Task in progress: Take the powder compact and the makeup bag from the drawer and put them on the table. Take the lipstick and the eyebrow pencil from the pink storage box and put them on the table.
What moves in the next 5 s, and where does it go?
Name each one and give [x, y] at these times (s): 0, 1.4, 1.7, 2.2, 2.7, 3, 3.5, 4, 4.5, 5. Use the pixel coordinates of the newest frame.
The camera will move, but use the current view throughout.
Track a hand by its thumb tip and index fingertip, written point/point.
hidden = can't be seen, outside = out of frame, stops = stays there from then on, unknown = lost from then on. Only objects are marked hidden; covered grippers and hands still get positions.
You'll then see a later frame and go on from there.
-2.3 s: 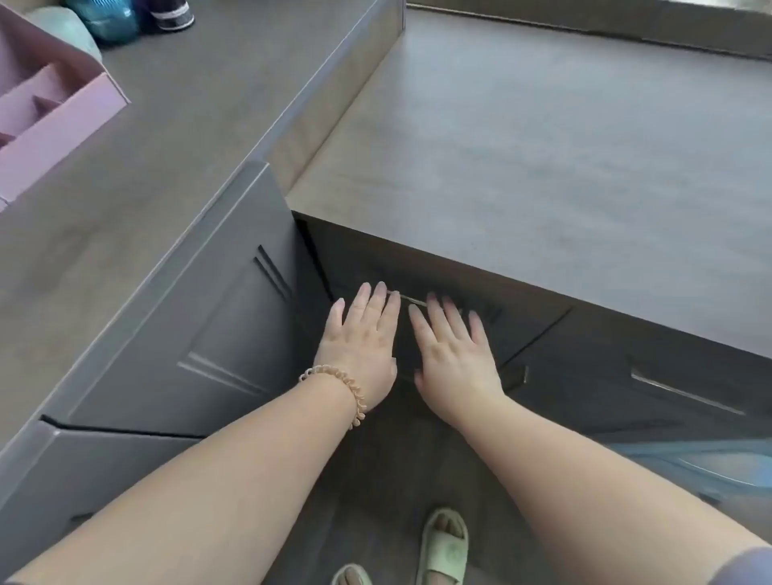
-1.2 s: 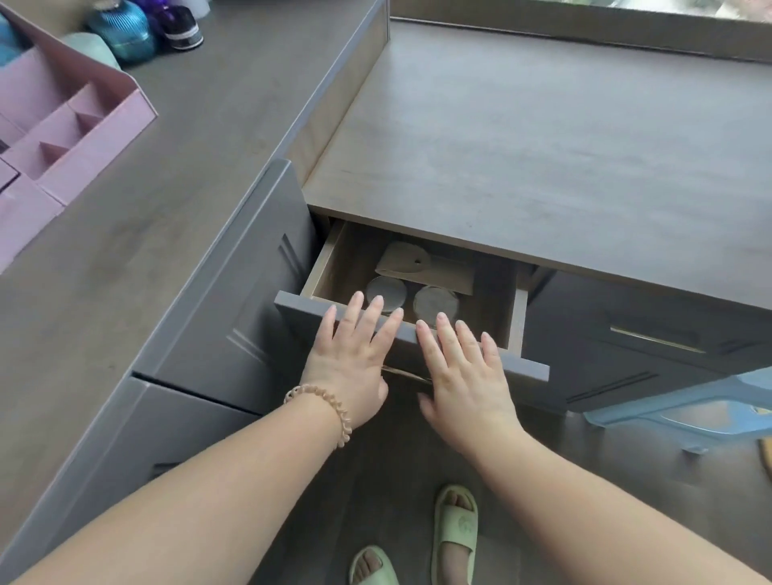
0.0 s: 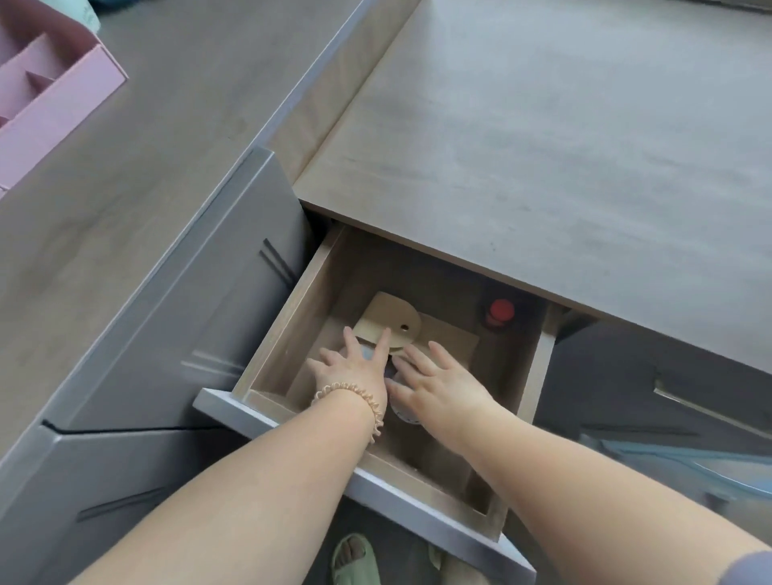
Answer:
smooth silver round compact: [361, 356] [458, 165] [451, 178] stops
powder compact with textured clear lid: [408, 396] [505, 153] [497, 125] [500, 135] stops
beige makeup pouch: [416, 330] [416, 330] [416, 330] [416, 330] [393, 347] [380, 264] [551, 176] [532, 196] stops
left hand: [373, 386]/[383, 324] [478, 179]/[454, 123] [457, 179]/[420, 115] [381, 329]/[381, 285] [372, 335]/[376, 295] [368, 273]/[370, 213] [410, 213]/[418, 140] [224, 154]/[199, 55] outside outside
right hand: [416, 412]/[380, 368] [494, 175]/[503, 124] [499, 142]/[487, 114] [428, 338]/[409, 315] [420, 372]/[405, 336] [424, 302]/[404, 280] [542, 196]/[578, 176] [280, 145]/[257, 83] outside outside

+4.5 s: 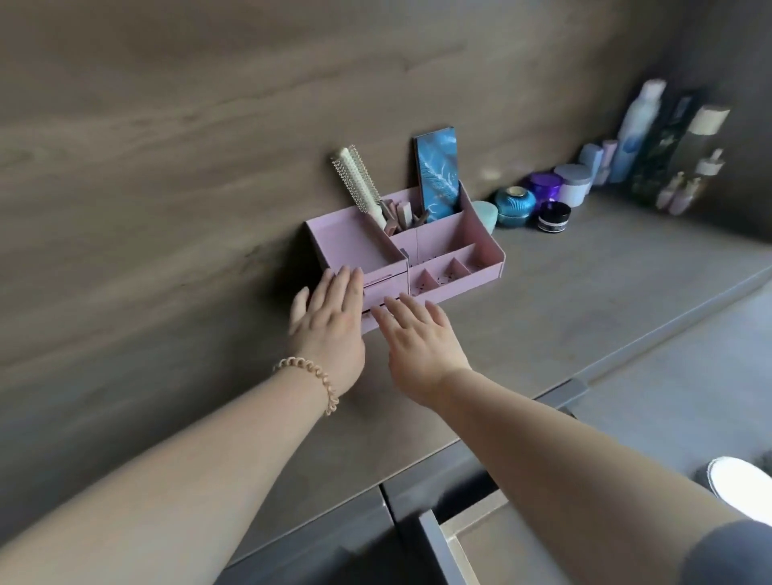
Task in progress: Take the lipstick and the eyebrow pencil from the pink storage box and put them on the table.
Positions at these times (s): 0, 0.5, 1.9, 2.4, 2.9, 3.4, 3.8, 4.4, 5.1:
small pink organizer drawer: [370, 320] [371, 328] [387, 345] stops
red lipstick with black and silver base: hidden hidden hidden hidden [463, 317] [682, 408] [730, 431] [763, 443] hidden
black lipstick cap: hidden hidden hidden [391, 326] [461, 298] [686, 390] [748, 418] outside hidden
pink lip gloss tube: hidden hidden hidden [406, 318] [500, 327] [769, 413] outside hidden hidden
white lip gloss cap with applicator: hidden hidden hidden [396, 306] [518, 317] outside outside outside outside
left hand: [352, 319]/[355, 266] [344, 319]/[352, 264] [376, 322]/[375, 328] [399, 335]/[396, 333] [473, 320]/[465, 309] [720, 415]/[698, 408] [755, 435]/[754, 426] outside [453, 288]/[453, 249]
right hand: [394, 347]/[377, 299] [387, 324]/[373, 306] [392, 313]/[403, 324] [419, 325]/[413, 320] [494, 325]/[497, 328] outside outside outside [492, 286]/[498, 242]

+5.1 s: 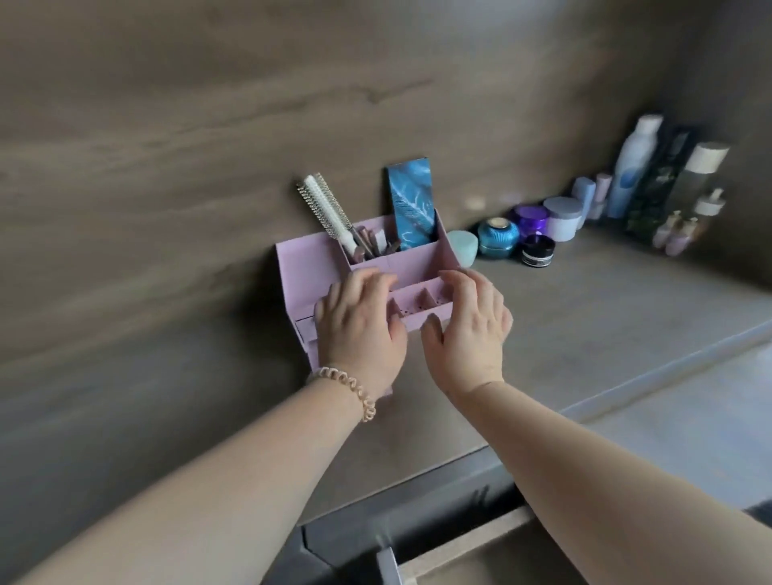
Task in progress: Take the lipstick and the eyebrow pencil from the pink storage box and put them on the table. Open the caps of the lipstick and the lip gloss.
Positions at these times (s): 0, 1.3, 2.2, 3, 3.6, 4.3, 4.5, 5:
red lipstick with black and silver base: hidden hidden hidden [735, 516] [735, 516] [735, 516] [735, 516] outside
black lipstick cap: hidden hidden hidden [758, 502] [758, 502] [758, 502] [758, 502] outside
pair of brown eyebrow pencils: hidden [354, 227] [446, 280] outside outside outside stops
left hand: [391, 321]/[394, 282] [345, 276]/[327, 243] [348, 272]/[338, 233] outside outside outside/[770, 571] [747, 559]/[730, 532] outside
right hand: [434, 322]/[443, 277] [347, 233]/[346, 225] [488, 245]/[472, 239] outside outside outside [753, 499]/[757, 466] outside

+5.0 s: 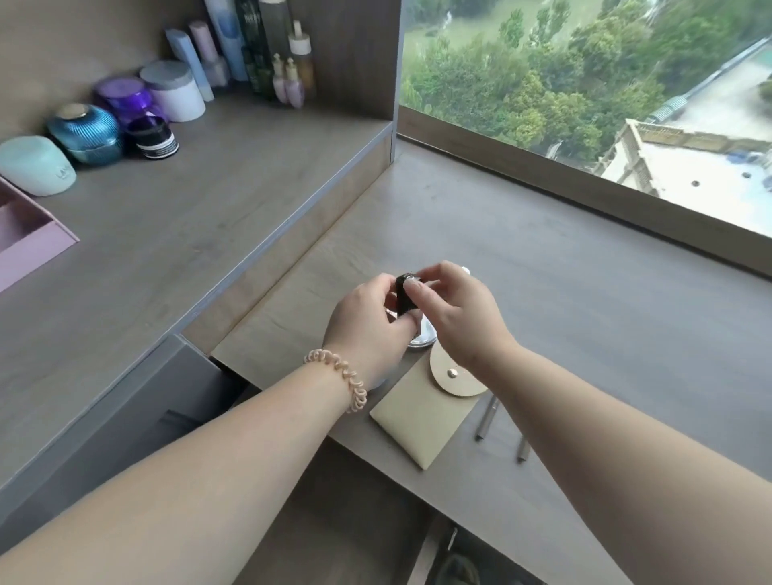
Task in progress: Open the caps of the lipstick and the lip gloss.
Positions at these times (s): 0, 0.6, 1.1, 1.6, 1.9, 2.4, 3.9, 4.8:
red lipstick with black and silver base: [407, 306] [584, 386] [650, 438] [632, 396] [616, 428] [629, 431] [657, 407] [647, 420]
black lipstick cap: [407, 288] [578, 353] [525, 287] [616, 406] [584, 430] [609, 452] [610, 458] [610, 458]
left hand: [417, 307]/[413, 298] [623, 362]/[591, 367] [540, 265]/[550, 290] [682, 435]/[671, 416] [625, 449]/[618, 426] [626, 461]/[634, 436] [692, 422]/[665, 406] [628, 392]/[608, 363]
right hand: [404, 282]/[408, 283] [591, 405]/[581, 400] [679, 472]/[674, 469] [627, 431]/[629, 419] [612, 446]/[623, 443] [625, 437]/[633, 431] [642, 436]/[656, 398] [640, 423]/[665, 386]

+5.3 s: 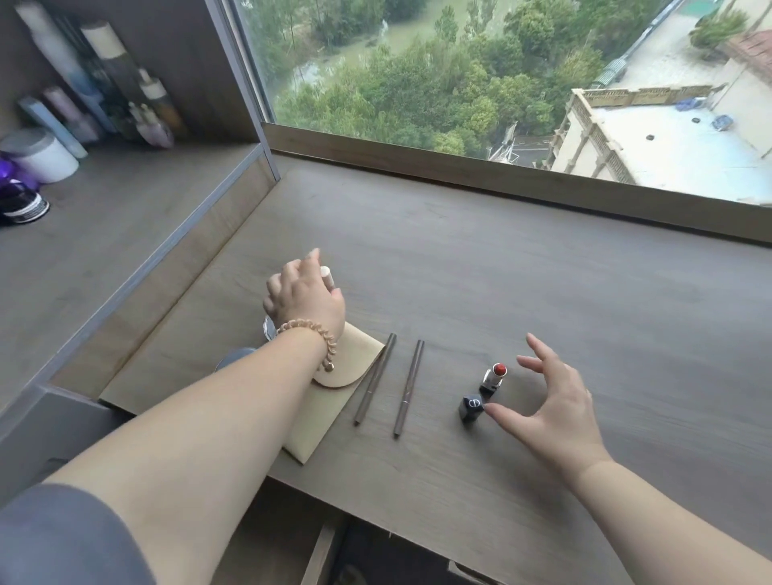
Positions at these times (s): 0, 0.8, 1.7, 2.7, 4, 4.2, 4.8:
pink lip gloss tube: [329, 285] [498, 351] [559, 393] [519, 419] [503, 417] [503, 420] [501, 427]
white lip gloss cap with applicator: [324, 274] [512, 339] hidden [539, 419] [515, 402] [516, 403] [518, 408]
left hand: [331, 287]/[315, 251] [514, 347]/[510, 344] [582, 382]/[564, 428] [539, 418]/[509, 440] [512, 414]/[495, 410] [518, 423]/[497, 411] [458, 420]/[430, 347]
right hand: [487, 401]/[528, 332] [512, 335]/[519, 356] [578, 352]/[591, 402] [522, 422]/[522, 421] [509, 404]/[515, 398] [508, 410]/[513, 395] [516, 452]/[533, 351]

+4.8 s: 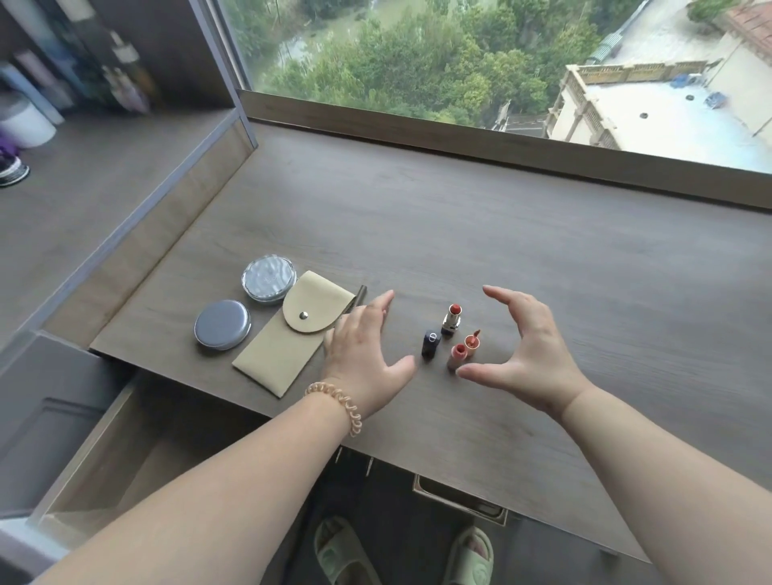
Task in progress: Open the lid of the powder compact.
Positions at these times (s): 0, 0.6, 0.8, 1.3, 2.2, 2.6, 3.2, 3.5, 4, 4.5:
powder compact with textured clear lid: [269, 279] [269, 279] [269, 279] [263, 278] [312, 284] [435, 283] [480, 298] [461, 317] [438, 323] [451, 326]
left hand: [415, 352]/[391, 289] [264, 340]/[254, 312] [243, 338]/[230, 312] [243, 326]/[205, 296] [322, 303]/[327, 256] [473, 346]/[438, 230] [505, 346]/[489, 264] [463, 344]/[474, 273] [438, 334]/[452, 281] [456, 340]/[451, 289]
right hand: [460, 369]/[480, 287] [318, 312]/[316, 285] [289, 318]/[284, 295] [260, 298]/[260, 258] [308, 298]/[314, 238] [440, 318]/[423, 228] [480, 367]/[469, 261] [450, 364]/[424, 280] [429, 293]/[423, 263] [471, 263]/[469, 262]

